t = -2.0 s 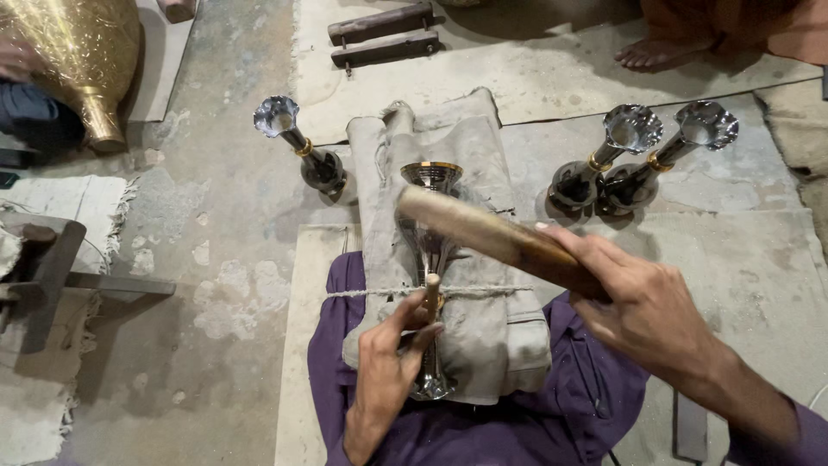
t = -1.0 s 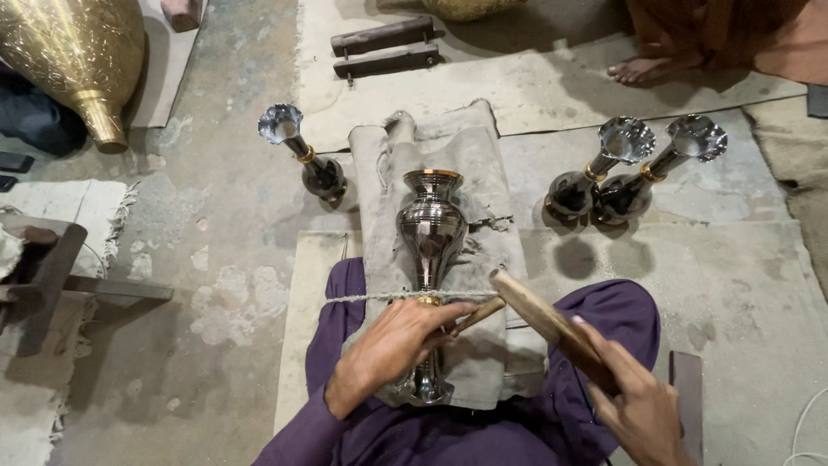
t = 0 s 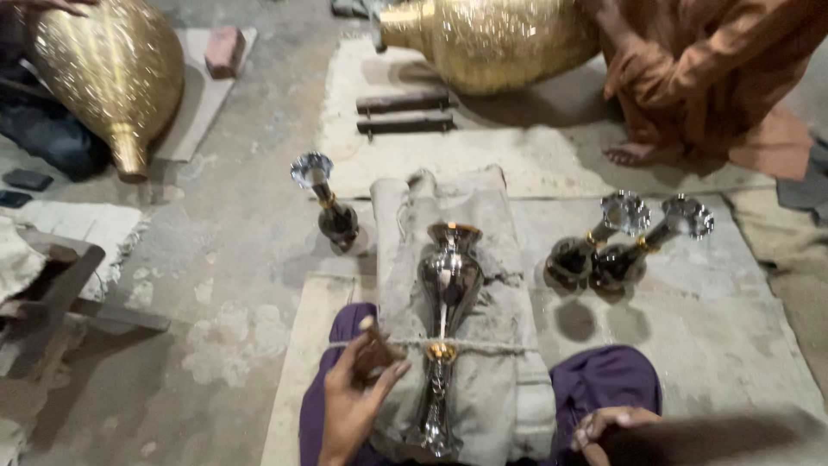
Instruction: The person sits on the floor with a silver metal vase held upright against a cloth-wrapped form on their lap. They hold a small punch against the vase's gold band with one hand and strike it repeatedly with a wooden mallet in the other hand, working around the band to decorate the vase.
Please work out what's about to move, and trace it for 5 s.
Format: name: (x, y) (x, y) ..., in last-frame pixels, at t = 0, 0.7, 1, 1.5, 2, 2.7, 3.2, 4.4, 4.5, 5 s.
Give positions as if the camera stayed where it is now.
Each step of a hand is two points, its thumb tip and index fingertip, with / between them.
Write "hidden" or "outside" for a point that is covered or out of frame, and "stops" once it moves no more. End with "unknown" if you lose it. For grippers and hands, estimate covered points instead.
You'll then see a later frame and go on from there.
flat wooden mallet stick: (712, 440) (570, 359) (576, 344) (551, 287) (499, 288) (516, 302) (521, 331) (658, 408) (664, 403) (588, 400)
small wooden-handled punch: (379, 342) (364, 358) (385, 346) (418, 347) (423, 355) (411, 358) (421, 373) (470, 356) (483, 368) (496, 387)
left hand: (400, 367)/(383, 331) (370, 362)/(376, 347) (406, 362)/(368, 329) (432, 375)/(412, 329) (432, 387)/(418, 342) (428, 384)/(409, 348) (428, 391)/(416, 361) (462, 389)/(475, 339) (463, 396)/(480, 357) (462, 399)/(494, 377)
right hand: (583, 415)/(604, 402) (493, 379)/(510, 375) (495, 374)/(513, 368) (538, 359)/(546, 336) (534, 336)/(524, 273) (524, 296)/(474, 270) (547, 338)/(502, 292) (517, 413)/(534, 411) (523, 417)/(539, 414) (567, 456)/(589, 423)

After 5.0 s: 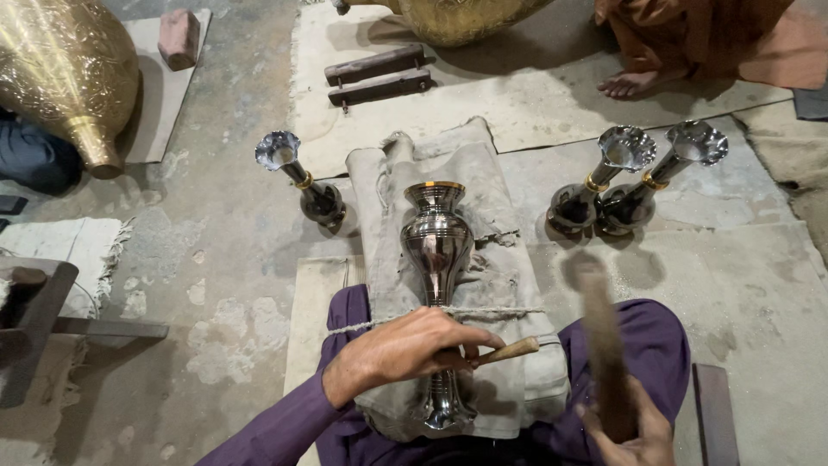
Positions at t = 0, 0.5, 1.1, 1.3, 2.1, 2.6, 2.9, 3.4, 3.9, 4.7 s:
flat wooden mallet stick: (604, 352) (623, 380) (578, 336) (537, 307) (520, 276) (530, 278) (563, 291) (588, 353) (604, 376) (502, 244)
small wooden-handled punch: (502, 352) (504, 361) (456, 331) (431, 330) (429, 336) (446, 331) (468, 335) (493, 346) (502, 367) (425, 345)
left hand: (468, 368)/(499, 341) (470, 376)/(500, 348) (452, 359)/(457, 316) (447, 359)/(430, 318) (446, 364)/(428, 319) (449, 368)/(441, 322) (462, 368)/(458, 324) (471, 376)/(490, 332) (464, 381)/(500, 348) (448, 369)/(421, 336)
right hand: (588, 411)/(607, 375) (601, 409)/(612, 376) (603, 387)/(604, 334) (588, 353)/(561, 292) (566, 285)/(512, 245) (587, 312)/(555, 260) (600, 344)/(581, 276) (622, 399)/(616, 337) (634, 425)/(634, 376) (558, 275)/(514, 233)

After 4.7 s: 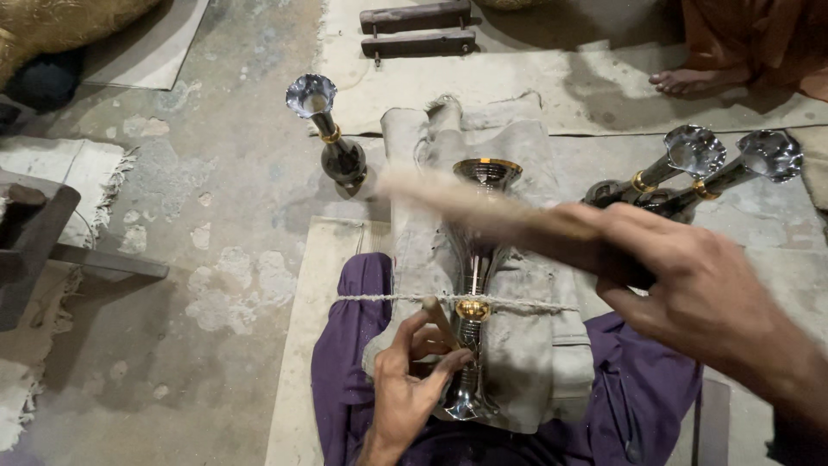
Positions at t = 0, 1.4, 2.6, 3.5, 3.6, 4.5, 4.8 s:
flat wooden mallet stick: (543, 233) (672, 337) (589, 233) (573, 229) (575, 231) (597, 253) (618, 279)
small wooden-handled punch: (442, 325) (423, 303) (476, 295) (448, 296) (444, 299) (487, 301) (489, 300)
left hand: (463, 352)/(439, 315) (445, 328)/(415, 279) (478, 331)/(475, 280) (466, 331)/(446, 288) (461, 332)/(439, 289) (488, 339)/(481, 290) (491, 335)/(481, 286)
right hand: (598, 274)/(560, 223) (561, 376)/(585, 359) (654, 279)/(622, 215) (605, 247)/(551, 194) (609, 252)/(553, 211) (652, 302)/(617, 239) (649, 298)/(613, 246)

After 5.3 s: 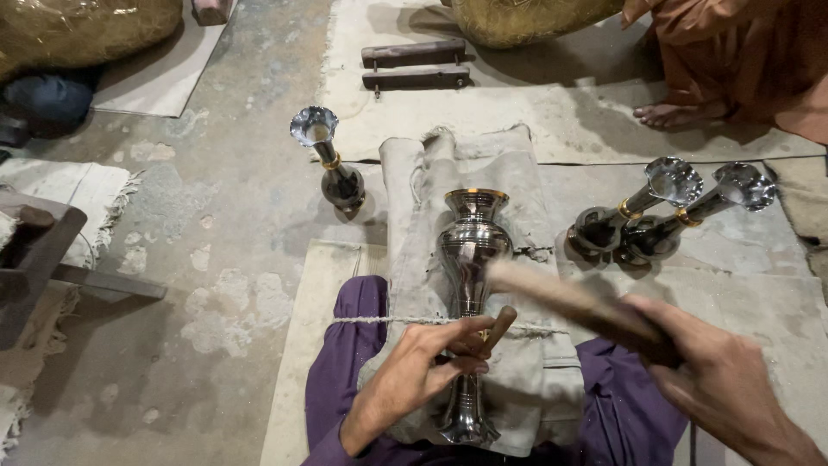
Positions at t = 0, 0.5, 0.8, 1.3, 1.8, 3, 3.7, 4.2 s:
flat wooden mallet stick: (602, 317) (604, 347) (627, 350) (637, 297) (617, 258) (563, 262) (566, 261) (567, 274)
small wooden-handled punch: (495, 333) (512, 355) (521, 365) (497, 350) (482, 338) (434, 337) (471, 329) (477, 332)
left hand: (480, 367)/(496, 317) (487, 381)/(517, 333) (482, 387)/(523, 347) (475, 379)/(495, 332) (475, 375)/(478, 321) (459, 366)/(431, 321) (473, 366)/(464, 318) (479, 370)/(472, 321)
right hand: (650, 363)/(634, 297) (668, 386)/(656, 337) (649, 369)/(659, 334) (648, 360)/(648, 310) (653, 323)/(639, 253) (586, 294)/(538, 235) (617, 316)/(583, 243) (618, 329)/(577, 258)

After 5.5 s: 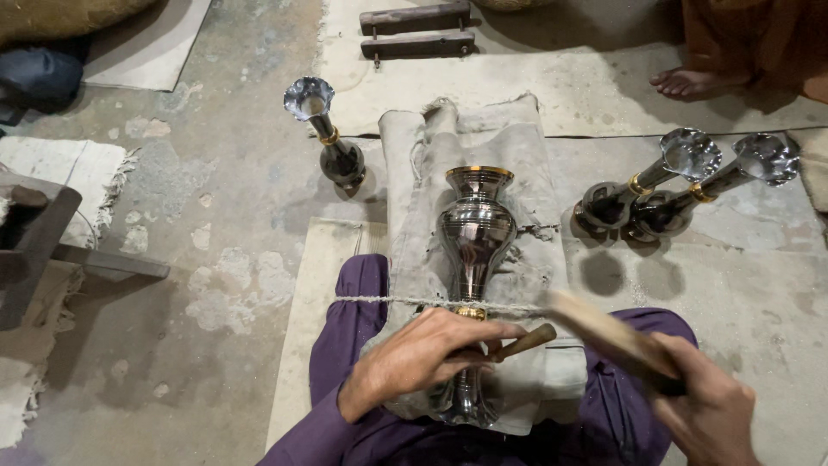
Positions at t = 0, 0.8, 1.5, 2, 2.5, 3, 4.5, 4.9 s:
flat wooden mallet stick: (618, 342) (629, 295) (598, 275) (586, 281) (577, 281) (588, 287) (605, 362) (606, 346)
small wooden-handled punch: (521, 344) (497, 325) (454, 320) (453, 329) (469, 317) (473, 322) (523, 349) (495, 329)
left hand: (491, 371)/(522, 323) (484, 363)/(492, 307) (467, 355)/(449, 308) (468, 351)/(453, 305) (468, 350)/(462, 303) (476, 358)/(468, 315) (487, 370)/(522, 329) (483, 363)/(490, 315)
right hand: (648, 373)/(659, 341) (660, 361)/(654, 290) (622, 287)/(579, 240) (624, 301)/(576, 250) (617, 308)/(585, 257) (606, 304)/(584, 258) (631, 396)/(633, 353) (631, 387)/(637, 342)

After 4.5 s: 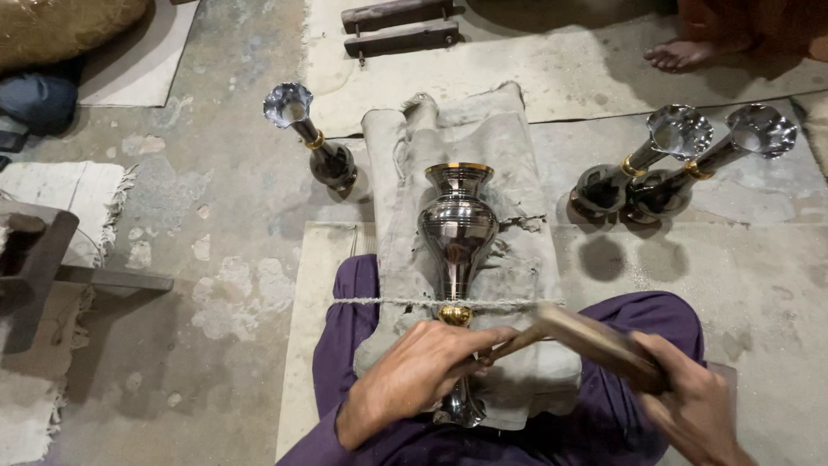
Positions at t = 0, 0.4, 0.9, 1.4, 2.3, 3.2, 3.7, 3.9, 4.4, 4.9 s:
flat wooden mallet stick: (608, 349) (609, 333) (609, 293) (630, 280) (442, 420) (600, 259) (562, 213) (546, 267) (570, 251) (596, 270)
small wooden-handled punch: (515, 343) (486, 325) (472, 326) (475, 327) (392, 321) (462, 300) (469, 299) (470, 300) (479, 304) (488, 312)
left hand: (481, 366)/(513, 324) (475, 360)/(480, 311) (470, 362)/(464, 311) (469, 359)/(465, 307) (430, 335)/(391, 307) (468, 332)/(456, 284) (465, 336)/(460, 291) (462, 338)/(461, 290) (472, 341)/(472, 294) (477, 347)/(481, 301)
right hand: (636, 382)/(636, 339) (635, 373)/(639, 328) (645, 348)/(621, 275) (656, 344)/(636, 274) (506, 408)/(497, 382) (539, 348)/(550, 326) (587, 295)/(587, 245) (604, 306)/(579, 250) (618, 320)/(599, 261) (628, 324)/(625, 283)

